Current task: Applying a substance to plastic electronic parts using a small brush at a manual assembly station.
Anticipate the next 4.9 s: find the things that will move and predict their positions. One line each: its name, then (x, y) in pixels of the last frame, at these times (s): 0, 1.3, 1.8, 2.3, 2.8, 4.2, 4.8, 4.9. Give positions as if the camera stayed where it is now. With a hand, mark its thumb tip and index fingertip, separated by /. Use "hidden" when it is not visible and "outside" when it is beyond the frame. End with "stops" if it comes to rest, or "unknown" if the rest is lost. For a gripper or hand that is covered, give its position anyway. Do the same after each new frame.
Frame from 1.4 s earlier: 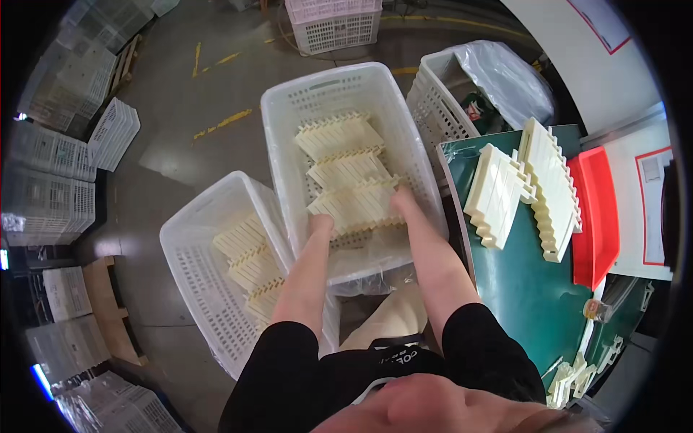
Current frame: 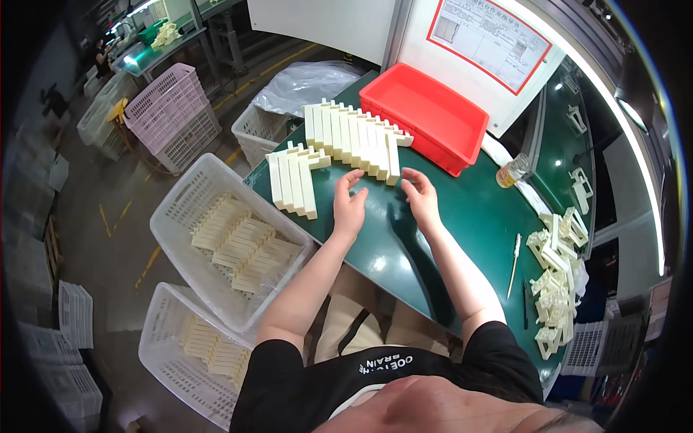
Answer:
small bunch of nested cream plastic parts: (375, 149) (432, 253) (227, 250) hidden hidden hidden hidden hidden
cream plastic frame part: (394, 155) (478, 237) (479, 233) (484, 238) (484, 237) (301, 262) (294, 262) (294, 262)
left hand: (364, 191)/(361, 173) (409, 257)/(433, 247) (231, 265)/(214, 247) (267, 298)/(263, 296) (280, 303)/(282, 305) (299, 271)/(297, 269) (294, 257)/(294, 261) (285, 272)/(282, 274)
right hand: (405, 181)/(406, 169) (481, 254)/(477, 249) (488, 252)/(483, 247) (496, 255)/(491, 250) (496, 255)/(491, 250) (373, 242)/(363, 238) (367, 243)/(361, 241) (365, 242)/(360, 241)

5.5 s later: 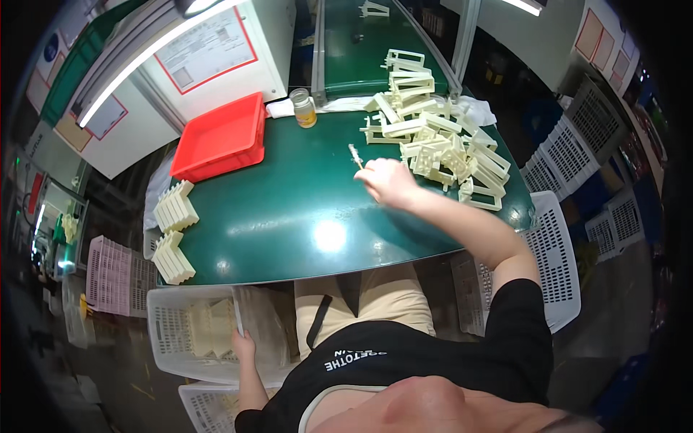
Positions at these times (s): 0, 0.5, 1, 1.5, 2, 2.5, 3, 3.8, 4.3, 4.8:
cloth-tipped wooden brush: (363, 168) (369, 170) (428, 211) (434, 97) (417, 87) (407, 77) (417, 82) (383, 132) (368, 167) (386, 208)
cream plastic frame part: (405, 60) (405, 60) (405, 60) (405, 60) (405, 60) (405, 60) (393, 85) (360, 123) stops
cream plastic frame part: hidden hidden hidden hidden hidden (374, 139) (374, 139) (379, 153) (317, 165) (325, 229)
cream plastic frame part: (383, 108) (383, 108) (383, 108) (383, 108) (380, 126) (346, 177) stops
left hand: (246, 333)/(239, 333) (322, 217)/(318, 196) (407, 293)/(426, 280) (377, 279)/(395, 262) (351, 212)/(356, 204) (349, 211)/(354, 205) (364, 229)/(372, 206) (359, 223)/(364, 214) (317, 188)/(312, 171) (323, 217)/(339, 217)
right hand: (368, 186)/(360, 180) (370, 167)/(365, 164) (422, 210)/(419, 203) (422, 103)/(422, 97) (401, 92)/(407, 90) (394, 79)/(392, 79) (404, 85)/(406, 83) (378, 144)/(375, 138) (339, 183)/(339, 170) (390, 191)/(381, 207)

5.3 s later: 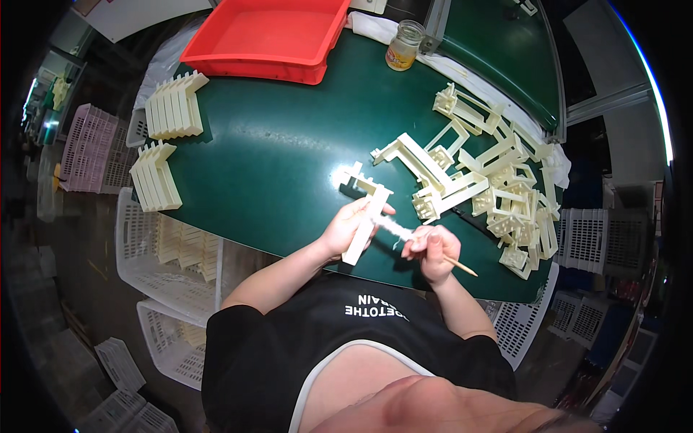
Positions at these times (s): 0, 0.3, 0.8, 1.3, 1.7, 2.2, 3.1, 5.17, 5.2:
cloth-tipped wooden brush: (424, 245) (414, 259) (433, 207) (448, 224) (428, 236) (421, 241) (413, 248) (413, 238) (418, 233)
cream plastic frame part: (366, 219) (365, 218) (393, 230) (361, 202) (360, 202) (365, 208) (356, 202) (334, 214) (330, 216)
left hand: (372, 204)/(390, 212) (376, 205)/(388, 209) (386, 225)/(389, 210) (339, 185)/(368, 179) (341, 187)/(366, 177) (344, 190)/(378, 192) (330, 192)/(363, 192) (333, 222)/(341, 198) (327, 219)/(338, 200)
right hand: (435, 235)/(417, 248) (415, 250)/(404, 263) (410, 214)/(422, 191) (461, 221)/(439, 209) (434, 228)/(422, 233) (417, 230)/(406, 239) (391, 225)/(390, 248) (411, 210)/(407, 221) (404, 206)/(402, 219)

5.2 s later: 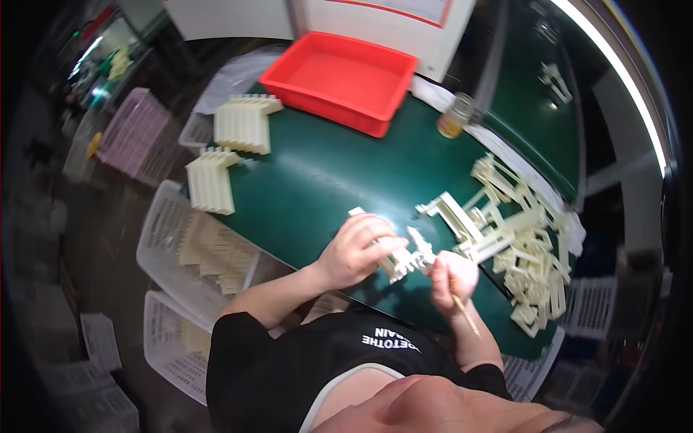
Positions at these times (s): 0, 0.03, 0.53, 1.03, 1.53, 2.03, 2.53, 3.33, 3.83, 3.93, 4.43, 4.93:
cloth-tipped wooden brush: (444, 279) (448, 275) (451, 284) (445, 292) (501, 275) (488, 280) (450, 281) (445, 280) (430, 269) (424, 278) (437, 274) (427, 287)
row of nested cream plastic parts: (244, 123) (244, 123) (244, 123) (267, 132) (303, 134) stops
cream plastic frame part: (384, 249) (383, 250) (191, 116) (240, 127) (275, 126) stops
cream plastic frame part: (487, 245) (487, 245) (487, 245) (487, 245) (495, 248) (475, 240) (406, 247) (387, 255) (391, 263) (392, 262) (399, 264) (397, 265)
cream plastic frame part: hidden hidden hidden hidden (478, 257) (457, 261) (421, 277) (473, 246) stops
left hand: (375, 258)/(390, 238) (372, 255)/(388, 238) (190, 110)/(188, 114) (237, 126)/(238, 128) (271, 103)/(268, 92) (417, 279)/(424, 241) (409, 247)/(404, 220) (383, 240)/(405, 239) (388, 245)/(410, 251) (385, 245)/(408, 248) (390, 246)/(412, 252) (389, 247)/(410, 255)
right hand: (446, 255)/(440, 265) (440, 252)/(436, 263) (441, 267)/(442, 280) (434, 276)/(436, 287) (490, 272)/(494, 262) (469, 266)/(481, 256) (425, 297)/(436, 279) (445, 273)/(438, 273) (427, 252)/(419, 266) (418, 261)/(412, 277) (433, 265)/(429, 278) (415, 271)/(421, 281)

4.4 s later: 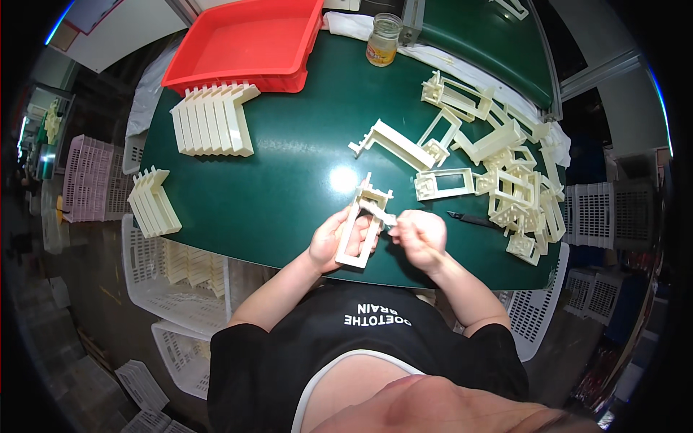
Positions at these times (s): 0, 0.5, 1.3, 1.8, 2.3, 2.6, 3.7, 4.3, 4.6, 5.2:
cloth-tipped wooden brush: (406, 228) (399, 245) (406, 269) (407, 266) (394, 247) (429, 244) (417, 240) (479, 221) (466, 231) (529, 48)
cream plastic frame part: (362, 225) (360, 226) (357, 227) (358, 228) (360, 220) (294, 178) (315, 180) (179, 105) (187, 122) (176, 127)
left hand: (347, 207)/(374, 207) (347, 209)/(373, 212) (338, 206)/(369, 220) (335, 206)/(366, 220) (342, 209)/(369, 214) (255, 172)/(289, 161) (293, 171)/(311, 168) (173, 114)/(162, 99) (183, 122)/(182, 118) (375, 210)/(388, 211)
right hand: (398, 220)/(398, 234) (380, 231)/(390, 239) (380, 255)/(386, 271) (382, 249)/(387, 268) (375, 225)/(378, 238) (416, 225)/(419, 250) (432, 253)/(407, 249) (500, 203)/(484, 224) (474, 212)/(465, 231) (523, 45)/(524, 43)

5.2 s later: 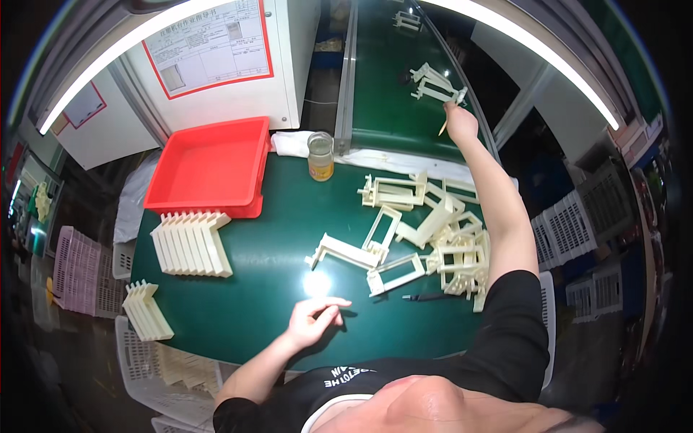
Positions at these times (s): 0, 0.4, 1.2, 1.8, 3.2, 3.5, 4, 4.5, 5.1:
cloth-tipped wooden brush: (453, 111) (453, 91) (406, 328) (386, 325) (388, 343) (391, 337) (385, 347) (406, 337) (380, 335)
cream plastic frame part: (436, 92) (430, 95) (331, 326) (338, 330) (345, 339) (346, 339) (346, 337) (342, 339) (343, 349)
left hand: (334, 310)/(345, 309) (332, 308)/(342, 304) (324, 300)/(349, 298) (340, 309)/(365, 314) (341, 318)/(359, 303) (343, 317)/(361, 305) (340, 316)/(358, 303) (340, 313)/(357, 297) (356, 329)/(357, 311)
right hand: (446, 112)/(447, 109) (446, 98)/(449, 94) (405, 325)/(389, 314) (372, 313)/(374, 324) (374, 328)/(377, 341) (377, 323)/(378, 335) (373, 334)/(374, 345) (410, 324)/(404, 340) (367, 333)/(373, 331)

